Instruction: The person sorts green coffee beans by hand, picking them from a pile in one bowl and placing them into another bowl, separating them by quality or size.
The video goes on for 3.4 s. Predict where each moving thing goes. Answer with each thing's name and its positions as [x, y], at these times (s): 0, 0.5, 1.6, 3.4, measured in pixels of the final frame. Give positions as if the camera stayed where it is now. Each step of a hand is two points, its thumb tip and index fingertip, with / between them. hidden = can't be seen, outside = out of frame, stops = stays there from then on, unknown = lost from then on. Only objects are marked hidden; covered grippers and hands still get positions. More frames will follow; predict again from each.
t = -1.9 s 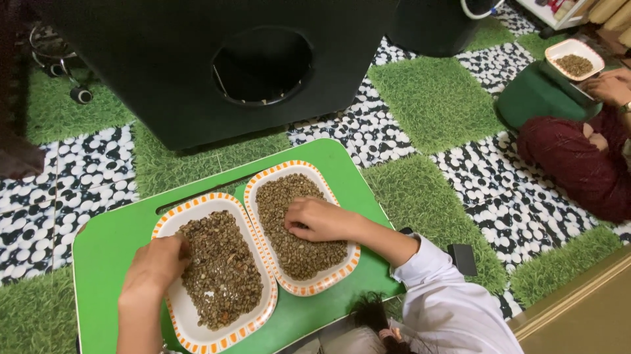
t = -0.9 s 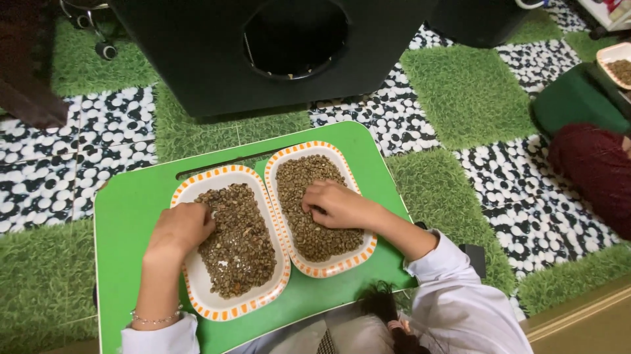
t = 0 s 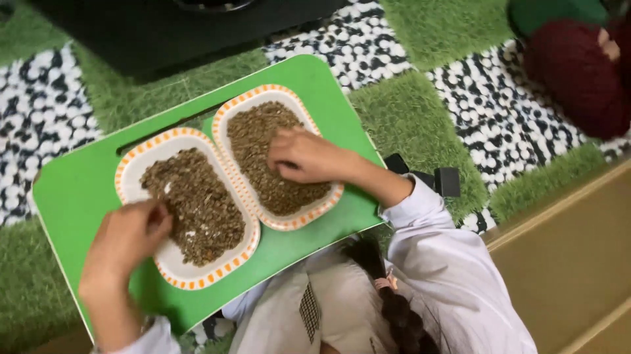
left hand: [161, 228]/[159, 225] [239, 239]/[234, 234] [249, 230]/[246, 229] [144, 246]/[141, 248]
right hand: [282, 164]/[280, 168] [249, 228]/[239, 225] [256, 227]/[253, 224] unknown

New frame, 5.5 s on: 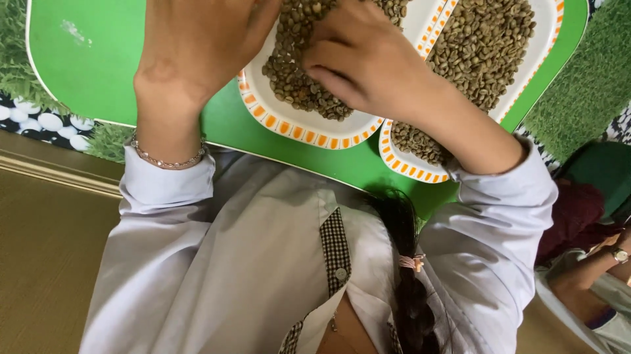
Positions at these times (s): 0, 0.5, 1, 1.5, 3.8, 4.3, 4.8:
green coffee bean: hidden hidden hidden hidden hidden [357, 70] [434, 94]
right hand: [315, 70]/[311, 62] [443, 100]/[442, 83] [309, 60]/[307, 56] [308, 74]/[303, 58] [294, 62]/[293, 52] [366, 74]/[357, 66] [430, 106]/[440, 89]

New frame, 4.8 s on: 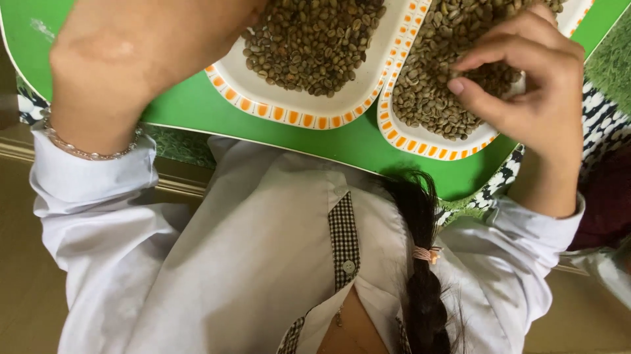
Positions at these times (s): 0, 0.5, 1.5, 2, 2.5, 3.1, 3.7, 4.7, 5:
right hand: [450, 87]/[462, 67] [317, 61]/[309, 52] [485, 72]/[488, 63] [355, 92]/[340, 75] [324, 73]/[322, 67] [420, 110]/[422, 105] [438, 102]/[453, 99] [310, 91]/[317, 80] [311, 99]/[319, 83]

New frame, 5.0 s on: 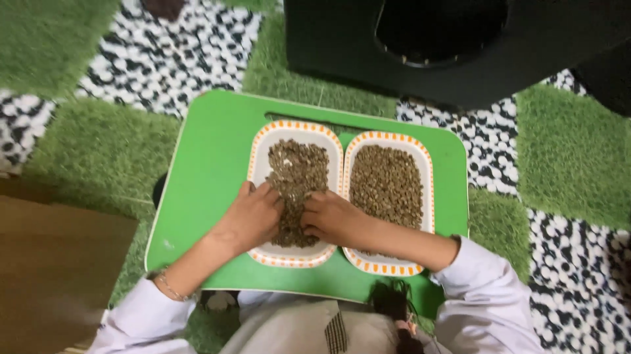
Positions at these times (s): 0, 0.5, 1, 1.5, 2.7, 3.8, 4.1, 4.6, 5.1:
left hand: [274, 221]/[275, 209] [292, 208]/[281, 205] [295, 210]/[293, 201] [306, 214]/[297, 210] [365, 199]/[353, 199] [281, 202]/[275, 197] [284, 204]/[281, 197] [294, 196]/[287, 191] [360, 188]/[369, 185]
right hand: [304, 234]/[307, 224] [307, 221]/[314, 216] [356, 225]/[359, 211] [384, 207]/[396, 196] [376, 215]/[392, 204] [306, 202]/[305, 198] [308, 207]/[306, 199] [312, 200]/[310, 197] [384, 197]/[388, 186]

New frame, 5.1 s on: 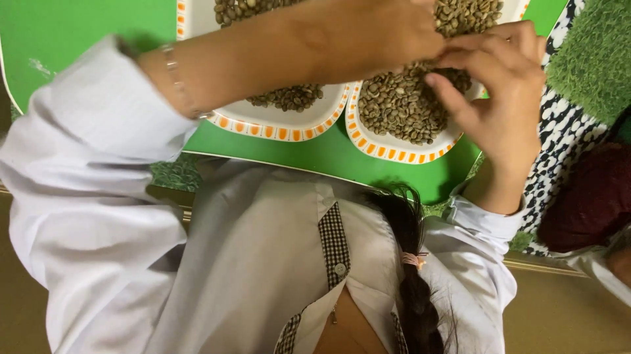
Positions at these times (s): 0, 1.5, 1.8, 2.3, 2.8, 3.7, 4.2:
left hand: [399, 54]/[416, 51] [240, 44]/[248, 45] [247, 40]/[242, 42] [288, 75]/[291, 79] [378, 99]/[387, 68] [278, 86]/[280, 82] [282, 65]/[293, 63]
right hand: [427, 77]/[439, 60] [322, 74]/[331, 57] [282, 52]/[285, 41] [354, 55]/[362, 44] [414, 90]/[426, 77] [296, 94]/[293, 86] [375, 81]/[383, 78]

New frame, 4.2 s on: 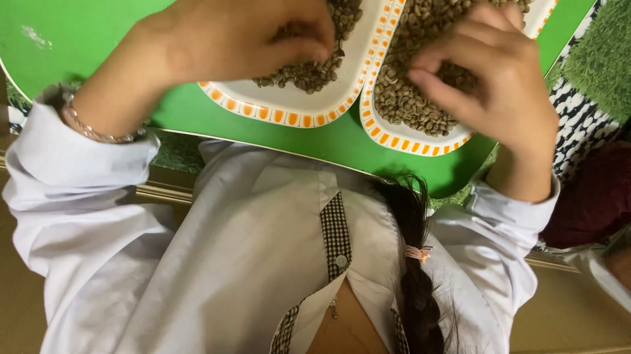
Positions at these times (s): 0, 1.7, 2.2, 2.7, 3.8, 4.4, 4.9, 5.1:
left hand: [312, 51]/[322, 49] [304, 49]/[301, 48] unknown
right hand: [409, 73]/[419, 70] [357, 55]/[359, 45] [445, 75]/[455, 62] [283, 68]/[274, 52] [383, 50]/[405, 46] [303, 46]/[301, 45] [294, 47]/[288, 38] [295, 59]/[288, 36]

